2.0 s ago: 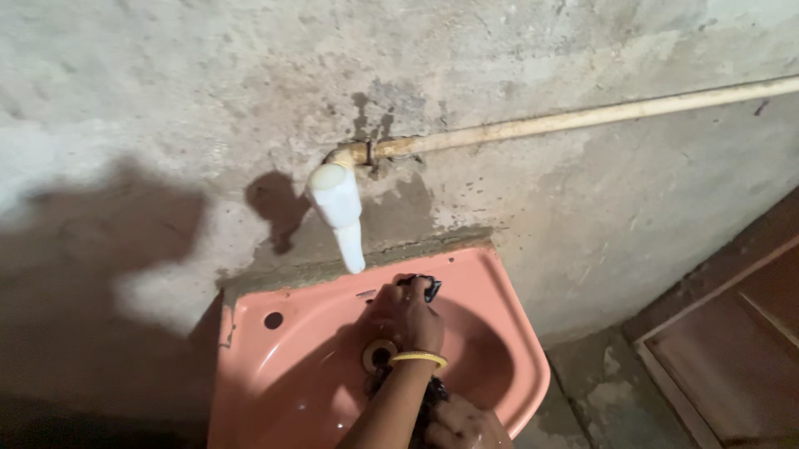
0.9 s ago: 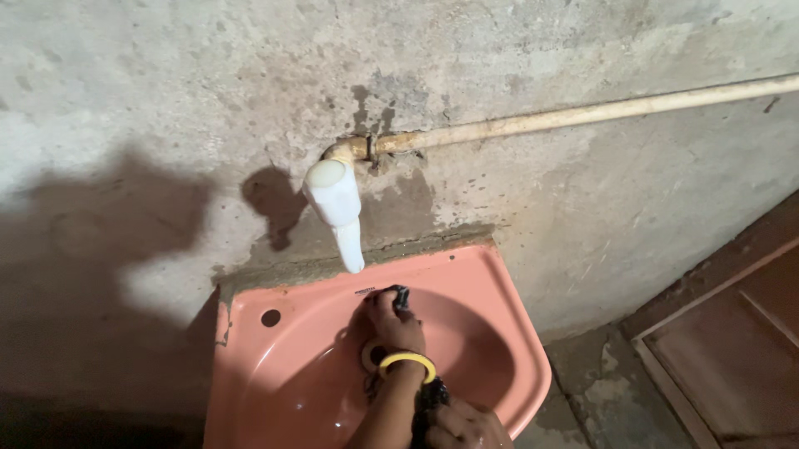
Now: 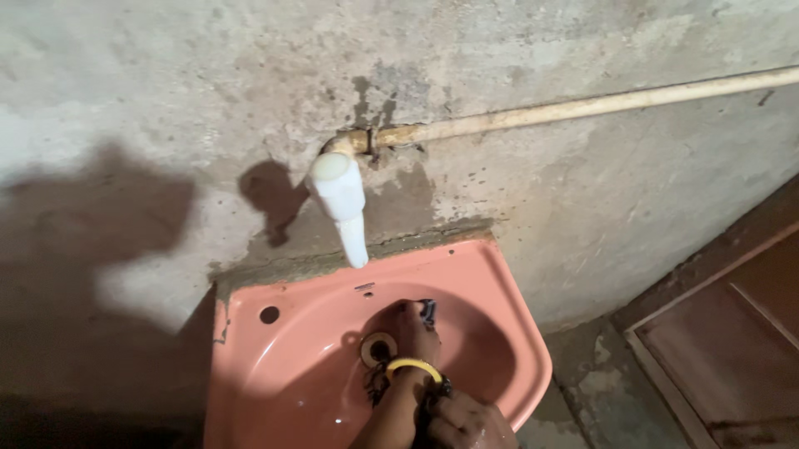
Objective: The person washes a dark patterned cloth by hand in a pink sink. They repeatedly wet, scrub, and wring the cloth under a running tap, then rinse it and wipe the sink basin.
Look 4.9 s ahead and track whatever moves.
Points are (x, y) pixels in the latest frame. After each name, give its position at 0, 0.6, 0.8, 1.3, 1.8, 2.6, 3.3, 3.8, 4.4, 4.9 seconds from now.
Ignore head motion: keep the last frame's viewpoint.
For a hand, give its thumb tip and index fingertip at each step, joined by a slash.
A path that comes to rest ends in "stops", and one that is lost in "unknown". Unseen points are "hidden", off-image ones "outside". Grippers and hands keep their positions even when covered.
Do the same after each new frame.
dark patterned cloth: (436, 393) (430, 392) (424, 383) (440, 389) (437, 394) (392, 372) (431, 383) (459, 356) (468, 352) (472, 360)
left hand: (422, 320)/(412, 299) (430, 322)/(424, 311) (380, 313)/(372, 306) (425, 298)/(422, 279) (451, 311)/(457, 293) (462, 285)/(461, 273) (417, 298)/(422, 274) (442, 289)/(448, 267) (468, 293)/(478, 275) (479, 288)/(489, 271)
right hand: (444, 440)/(436, 420) (440, 444)/(443, 429) (442, 439)/(440, 424) (444, 439)/(443, 426) (441, 439)/(446, 432) (443, 432)/(442, 425) (472, 396)/(471, 374) (494, 362)/(497, 356) (490, 366)/(494, 363) (493, 366)/(496, 364)

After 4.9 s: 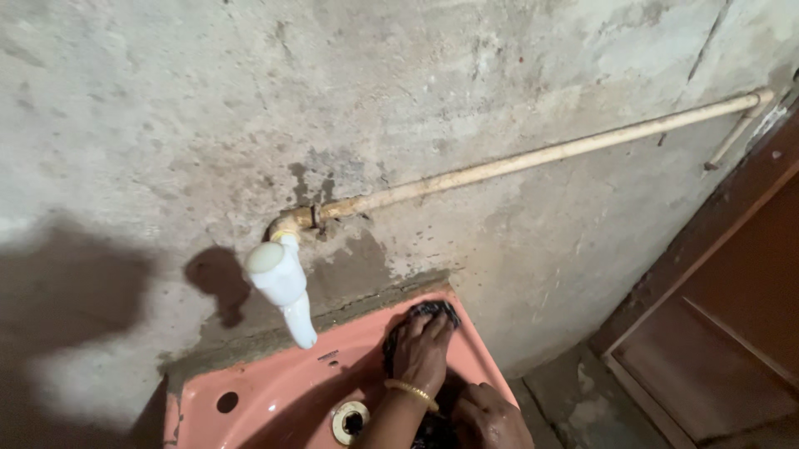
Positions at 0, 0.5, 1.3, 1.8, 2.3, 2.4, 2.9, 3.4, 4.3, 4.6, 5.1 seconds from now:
dark patterned cloth: (439, 418) (394, 354) (400, 418) (363, 443) outside outside outside outside outside outside outside
left hand: (440, 341)/(448, 323) (441, 342)/(447, 322) (376, 365)/(388, 335) (317, 394)/(312, 363) (275, 400)/(263, 380) (298, 399)/(288, 370) (237, 407)/(217, 392) (248, 408)/(239, 385) (209, 444)/(185, 418) outside outside
right hand: (460, 421)/(462, 419) (456, 426)/(457, 424) (456, 431)/(456, 420) outside/(424, 441) outside outside outside outside outside outside outside

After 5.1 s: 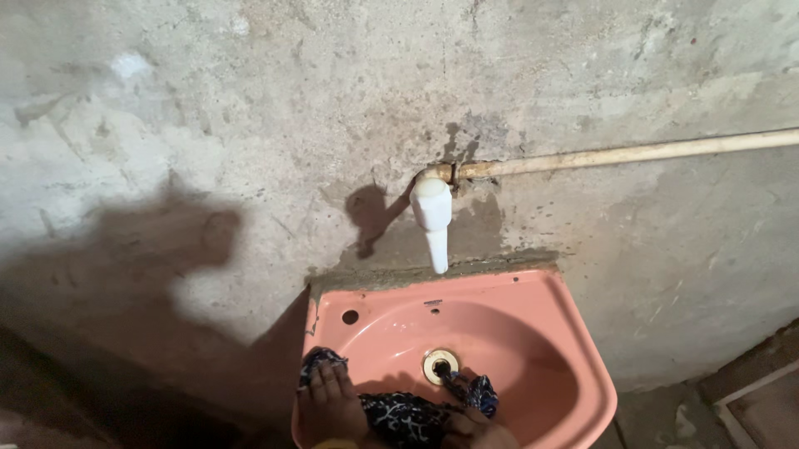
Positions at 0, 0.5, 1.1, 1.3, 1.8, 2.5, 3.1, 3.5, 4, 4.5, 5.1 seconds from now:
dark patterned cloth: (399, 417) (418, 409) (419, 405) (433, 405) (470, 390) (473, 394) (454, 367) (455, 374) (497, 398) (498, 394) (441, 396)
left hand: (343, 378)/(332, 362) (391, 340)/(391, 309) (376, 348)/(369, 320) (406, 335)/(407, 302) (488, 318)/(500, 292) (476, 316)/(487, 297) (541, 340)/(559, 329) (561, 398)/(581, 398) (475, 332)/(476, 296) (495, 341)/(501, 308) (414, 357)/(376, 324)
right hand: (457, 448)/(450, 445) (458, 443)/(452, 440) (476, 431)/(474, 432) (480, 432)/(473, 431) (476, 430)/(468, 421) (512, 428)/(507, 422) (507, 421)/(507, 419) (508, 428)/(508, 418) (511, 422)/(518, 423) (511, 433)/(513, 422) (491, 429)/(485, 426)

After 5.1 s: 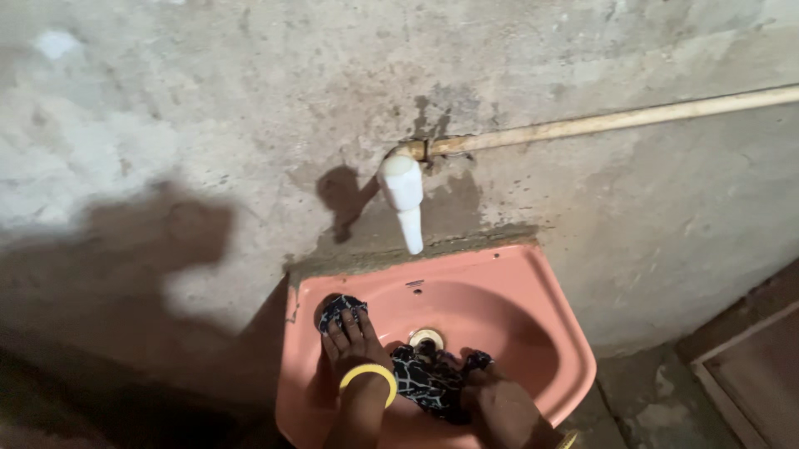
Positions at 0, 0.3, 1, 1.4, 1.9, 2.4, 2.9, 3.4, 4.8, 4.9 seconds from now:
dark patterned cloth: (424, 379) (403, 384) (390, 374) (391, 378) (360, 349) (359, 379) (371, 382) (393, 402) (376, 388) (382, 389)
left hand: (397, 341)/(357, 310) (352, 366)/(326, 342) (319, 376)/(322, 347) (338, 413)/(326, 400) (253, 349)/(243, 341) outside outside/(364, 433) outside/(466, 437) outside/(425, 448) outside/(445, 441)
right hand: (473, 409)/(468, 406) (461, 413)/(455, 408) (447, 403)/(442, 393) (446, 400)/(441, 384) (435, 342)/(426, 326) (534, 354)/(524, 334) (550, 358)/(540, 342) (548, 360)/(542, 350) (637, 359)/(601, 342) (638, 359)/(600, 341)

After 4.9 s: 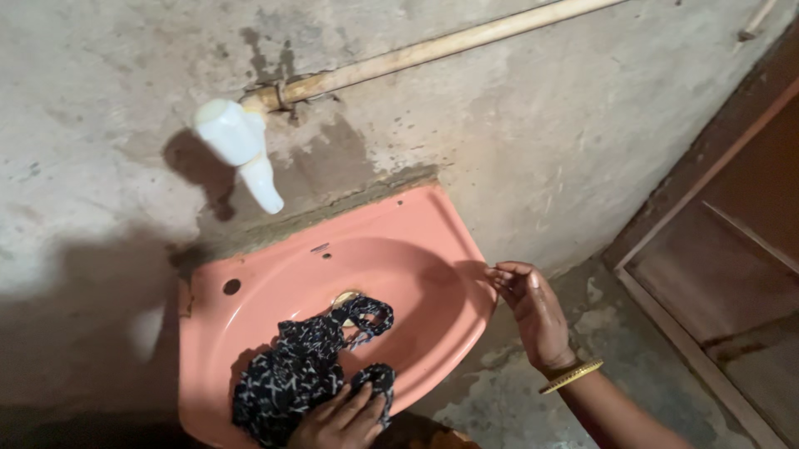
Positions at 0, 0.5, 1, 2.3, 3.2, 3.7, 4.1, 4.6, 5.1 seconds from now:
dark patterned cloth: (303, 369) (360, 353) (379, 338) (374, 319) (411, 301) (386, 292) (420, 300) (393, 300) (440, 190)
left hand: (379, 427)/(377, 402) (463, 351)/(454, 330) (480, 338)/(471, 313) (464, 252)/(463, 247) (417, 217)/(429, 188) (458, 260)/(467, 241) (441, 209)/(443, 194) (484, 277)/(489, 255) (451, 197)/(438, 190)
right hand: (534, 276)/(501, 267) (531, 271)/(497, 266) (513, 279)/(488, 273) (551, 294)/(521, 285) (481, 309)/(502, 276) stops

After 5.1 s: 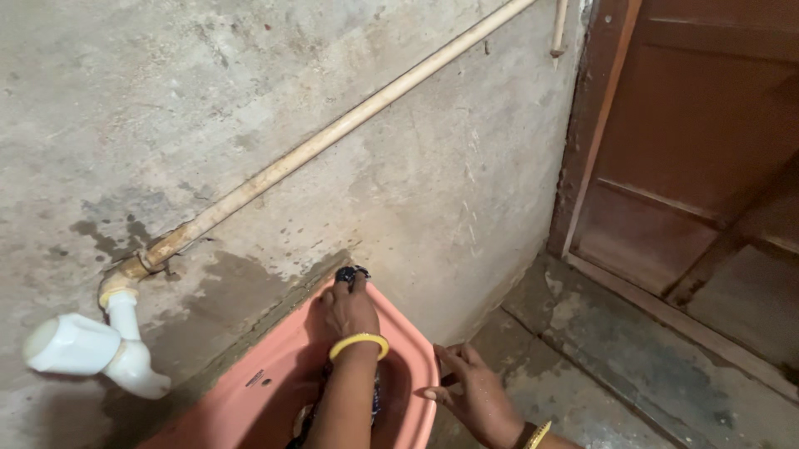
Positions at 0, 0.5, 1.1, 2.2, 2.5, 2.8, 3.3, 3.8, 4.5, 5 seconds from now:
dark patterned cloth: (350, 277) (335, 432) outside (330, 425) (309, 439) (306, 437) outside outside outside outside
left hand: (360, 281)/(349, 276) (428, 367)/(419, 338) (347, 446)/(367, 410) (281, 397)/(279, 364) (218, 439)/(212, 412) outside/(206, 444) outside outside outside outside
right hand: (421, 394)/(432, 345) (443, 366)/(438, 349) (431, 361)/(422, 341) (393, 390)/(378, 362) (390, 385)/(379, 369) stops

